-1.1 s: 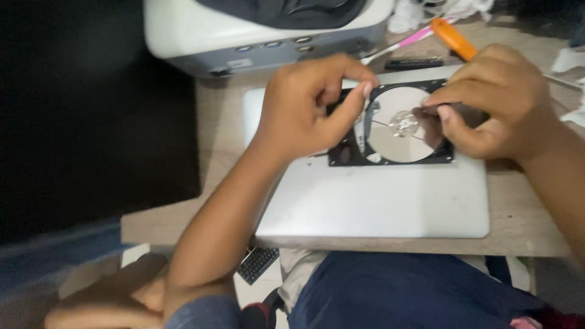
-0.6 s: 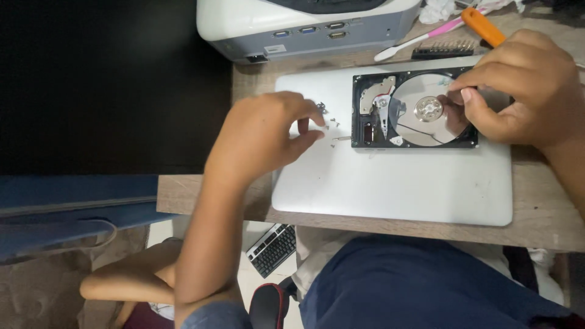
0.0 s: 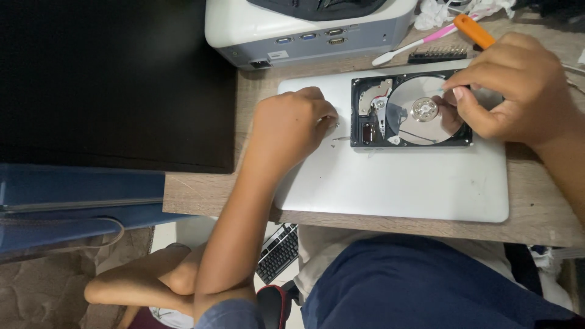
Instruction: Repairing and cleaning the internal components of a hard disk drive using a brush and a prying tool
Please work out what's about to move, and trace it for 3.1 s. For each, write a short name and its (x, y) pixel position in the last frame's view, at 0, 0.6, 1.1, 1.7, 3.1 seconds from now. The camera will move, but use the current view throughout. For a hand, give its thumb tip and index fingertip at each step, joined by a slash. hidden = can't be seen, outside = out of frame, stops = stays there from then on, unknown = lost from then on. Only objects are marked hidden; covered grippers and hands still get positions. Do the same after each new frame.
left hand: (331, 118)/(329, 121) (324, 106)/(325, 104) (325, 118)/(329, 114) (332, 143)/(332, 142) (321, 143)/(326, 148)
right hand: (460, 84)/(452, 88) (458, 82)/(450, 89) (459, 86)/(448, 88) (454, 87)/(445, 87) (405, 127)/(400, 114)

